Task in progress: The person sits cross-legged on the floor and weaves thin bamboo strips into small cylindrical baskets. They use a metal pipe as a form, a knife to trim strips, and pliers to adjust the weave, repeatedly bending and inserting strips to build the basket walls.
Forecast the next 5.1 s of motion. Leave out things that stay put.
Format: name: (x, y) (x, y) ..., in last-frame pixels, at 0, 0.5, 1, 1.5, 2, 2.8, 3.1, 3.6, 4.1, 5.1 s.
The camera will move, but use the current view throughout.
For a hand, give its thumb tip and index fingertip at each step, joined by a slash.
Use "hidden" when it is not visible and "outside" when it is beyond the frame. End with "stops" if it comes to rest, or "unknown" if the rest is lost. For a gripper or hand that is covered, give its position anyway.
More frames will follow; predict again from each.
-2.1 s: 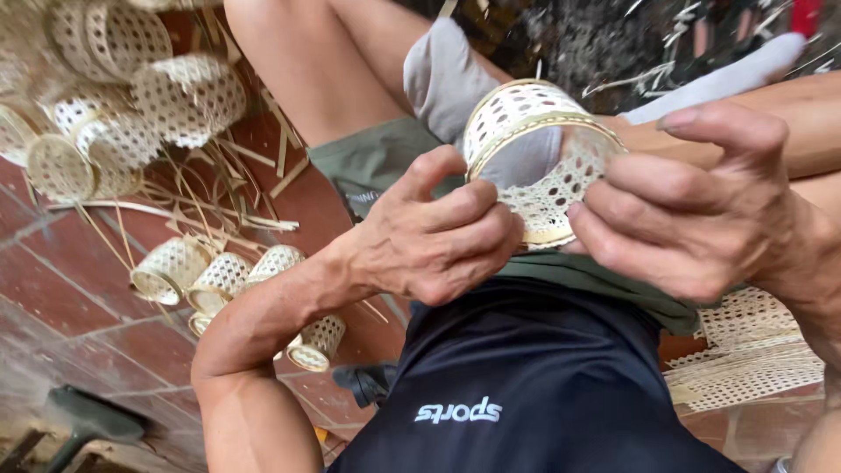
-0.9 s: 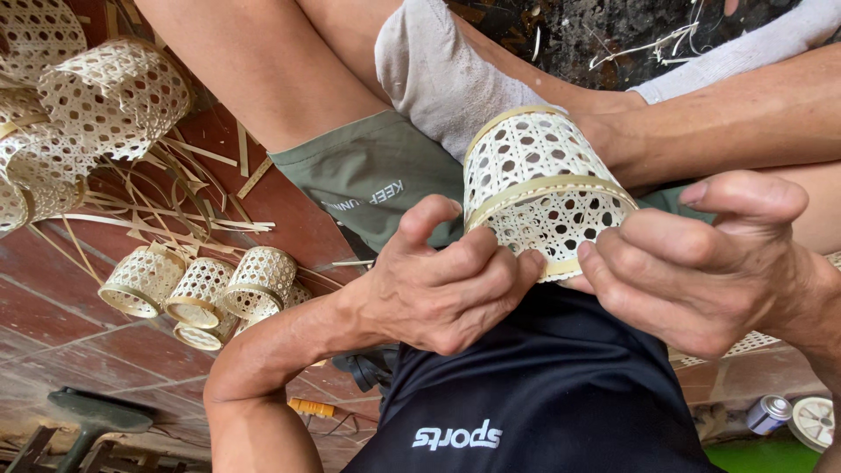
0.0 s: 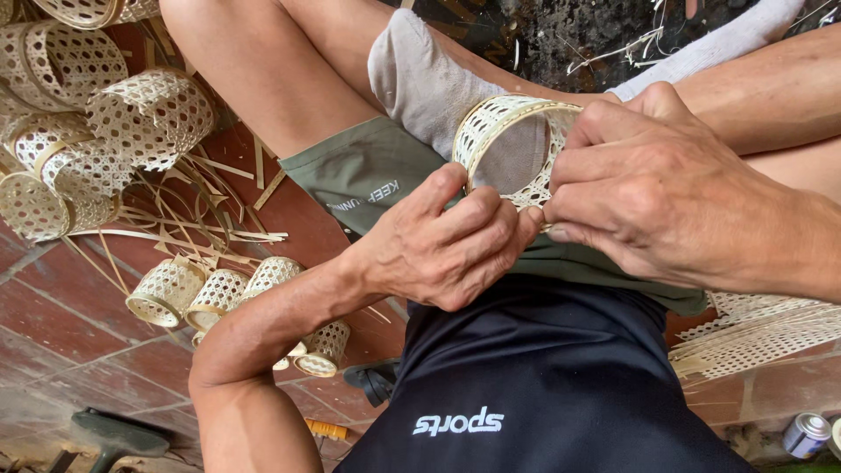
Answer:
small woven bamboo cylinder basket: (522, 160) (549, 99) (557, 103) (530, 160) (527, 153) (520, 145) (524, 146) (522, 156) (527, 170) (523, 165)
left hand: (503, 244)/(533, 207) (512, 141)/(548, 116) (523, 156)/(554, 123) (510, 236)/(527, 225) (529, 239)/(548, 204) (523, 242)/(529, 226) (522, 243)/(533, 222) (495, 238)/(507, 232) (481, 225)/(458, 168) (482, 227)/(462, 182)
right hand: (562, 247)/(570, 227) (601, 126)/(590, 100) (647, 126)/(621, 88) (634, 171)/(647, 141) (588, 180)/(609, 125) (575, 217)/(571, 211) (580, 215)/(584, 216) (579, 226)/(578, 225) (548, 238)/(535, 214) (509, 240)/(513, 234)

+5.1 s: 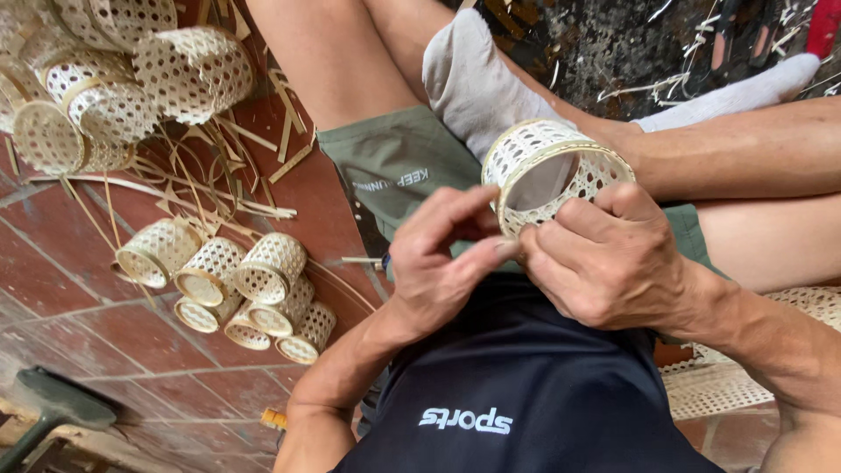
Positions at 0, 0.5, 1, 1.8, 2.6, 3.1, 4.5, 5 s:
small woven bamboo cylinder basket: (557, 184) (560, 205) (551, 196) (569, 219) outside outside (624, 37) (642, 10)
left hand: (508, 236)/(497, 190) (509, 239)/(504, 197) (495, 226)/(491, 178) (518, 209)/(527, 157) outside outside outside outside
right hand: (531, 252)/(538, 246) (606, 204)/(613, 172) (609, 236)/(618, 185) (634, 185)/(629, 162) outside outside outside outside

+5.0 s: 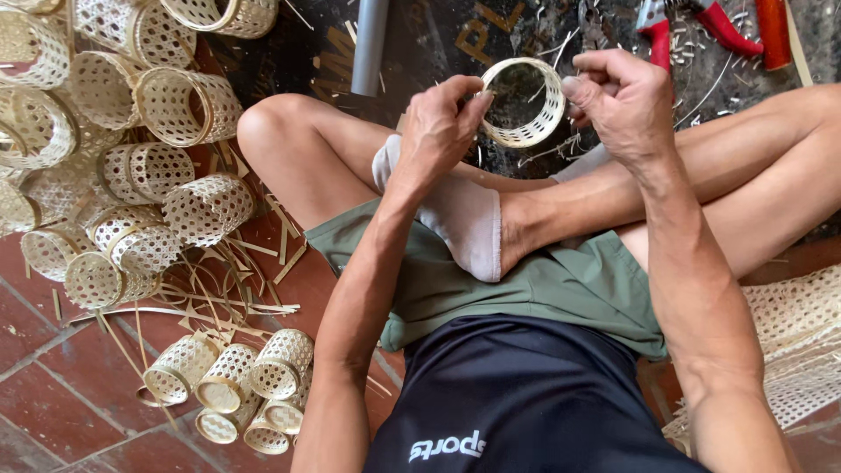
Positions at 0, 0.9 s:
left hand: (487, 90)/(478, 69) (492, 109)/(488, 71)
right hand: (563, 83)/(568, 64) (558, 100)/(565, 92)

